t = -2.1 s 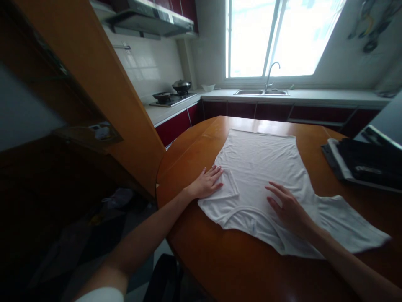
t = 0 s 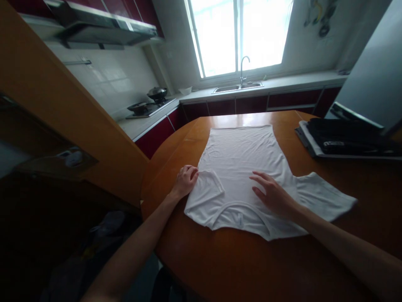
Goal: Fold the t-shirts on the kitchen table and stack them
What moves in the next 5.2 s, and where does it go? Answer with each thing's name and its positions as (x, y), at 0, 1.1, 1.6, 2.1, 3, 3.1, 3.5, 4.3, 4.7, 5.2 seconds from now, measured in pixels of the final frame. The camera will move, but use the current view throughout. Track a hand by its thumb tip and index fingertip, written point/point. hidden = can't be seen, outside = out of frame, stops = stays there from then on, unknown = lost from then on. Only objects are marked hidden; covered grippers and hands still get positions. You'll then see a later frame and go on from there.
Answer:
left hand: (197, 173)/(198, 172) (203, 170)/(204, 169) (209, 170)/(212, 165) (224, 178)/(227, 168) unknown
right hand: (254, 187)/(248, 178) (252, 190)/(246, 182) (255, 187)/(248, 179) (300, 166)/(298, 162) (304, 177)/(309, 177) (284, 173)/(287, 173) (301, 159)/(291, 157) (260, 184)/(267, 167) (256, 190)/(262, 169) (260, 181)/(265, 165)

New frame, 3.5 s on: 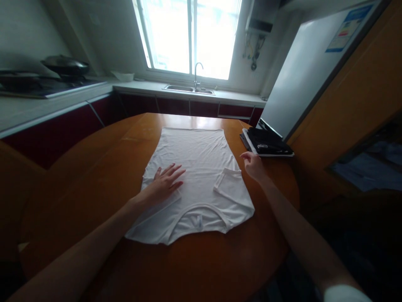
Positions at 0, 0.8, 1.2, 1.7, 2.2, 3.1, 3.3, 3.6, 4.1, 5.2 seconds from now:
left hand: (181, 180)/(186, 172) (179, 176)/(183, 168) (179, 176)/(183, 169) (179, 178)/(183, 171) (178, 177)/(182, 170) (178, 183)/(181, 172) (178, 182)/(181, 171) (176, 178)/(179, 168) (152, 234)/(162, 218) (125, 247)/(143, 245)
right hand: (246, 160)/(240, 158) (217, 185)/(222, 169) (213, 192)/(218, 171) (217, 182)/(220, 166) (217, 184)/(219, 170) (218, 180)/(220, 168) (221, 177)/(222, 166) (224, 173)/(224, 163) (237, 213)/(231, 203) (254, 221)/(247, 222)

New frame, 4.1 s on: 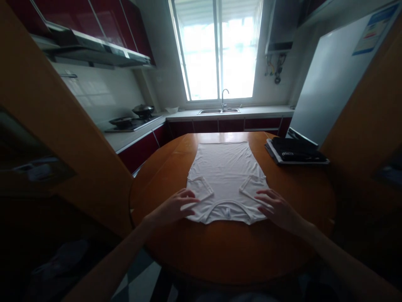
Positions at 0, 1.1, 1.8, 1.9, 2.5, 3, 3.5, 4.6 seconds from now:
left hand: (195, 211)/(201, 202) (180, 215)/(190, 217) (192, 177)/(191, 176) (194, 177)/(192, 176) (195, 170)/(193, 169) (197, 168)/(198, 165) (214, 181)/(213, 172) (220, 179)/(219, 172)
right hand: (259, 207)/(254, 199) (275, 215)/(270, 217) (256, 169)/(255, 169) (253, 170)/(253, 170) (252, 167)/(253, 167) (252, 164)/(251, 164) (236, 176)/(236, 169) (234, 176)/(234, 168)

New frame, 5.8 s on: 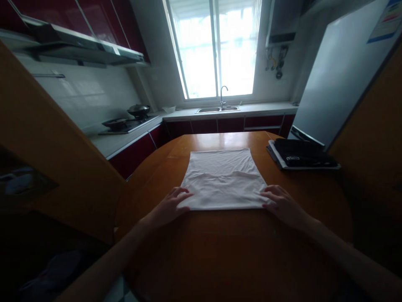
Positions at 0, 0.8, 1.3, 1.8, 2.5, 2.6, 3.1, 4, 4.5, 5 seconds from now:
white t-shirt: (224, 180) (222, 191) (223, 214) (224, 198) (224, 194) (224, 195) (223, 194) (225, 192) stops
left hand: (188, 205)/(193, 194) (167, 220)/(175, 222) (151, 215)/(155, 215) (184, 178)/(185, 178) (222, 187)/(221, 177) (224, 189)/(223, 178) (220, 186)/(217, 176) (190, 175)/(191, 173) (224, 191)/(223, 181) (222, 191)/(222, 181)
right hand: (264, 203)/(259, 195) (282, 213)/(278, 217) (298, 199)/(294, 199) (260, 172)/(258, 173) (229, 186)/(230, 175) (227, 188)/(229, 177) (235, 182)/(237, 172) (262, 170)/(262, 168) (260, 170)/(262, 169) (259, 185)/(264, 184)

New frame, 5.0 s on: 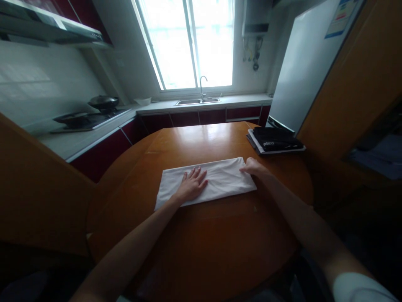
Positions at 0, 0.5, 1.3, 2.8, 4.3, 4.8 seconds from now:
white t-shirt: (210, 180) (210, 181) (192, 184) (178, 190) (183, 189) (180, 188)
left hand: (207, 181)/(206, 171) (207, 181)/(207, 172) (211, 174)/(213, 169) (166, 191)/(168, 174) unknown
right hand: (241, 171)/(245, 170) (240, 171)/(240, 170) (220, 172)/(216, 170) (210, 202)/(193, 198) (199, 167)/(199, 159) (198, 180)/(194, 179)

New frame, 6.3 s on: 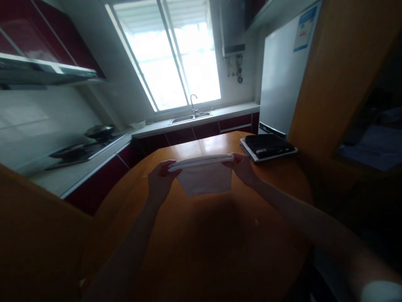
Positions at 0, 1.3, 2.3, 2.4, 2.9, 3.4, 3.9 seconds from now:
white t-shirt: (203, 174) (265, 141) stops
left hand: (183, 169)/(176, 162) (249, 133)/(246, 134) (227, 154)/(226, 150) (219, 163)/(218, 159) (207, 193)/(207, 184) unknown
right hand: (222, 162)/(225, 163) (268, 132)/(271, 130) (246, 140)/(244, 136) (233, 154)/(231, 149) (210, 190)/(211, 181) stops

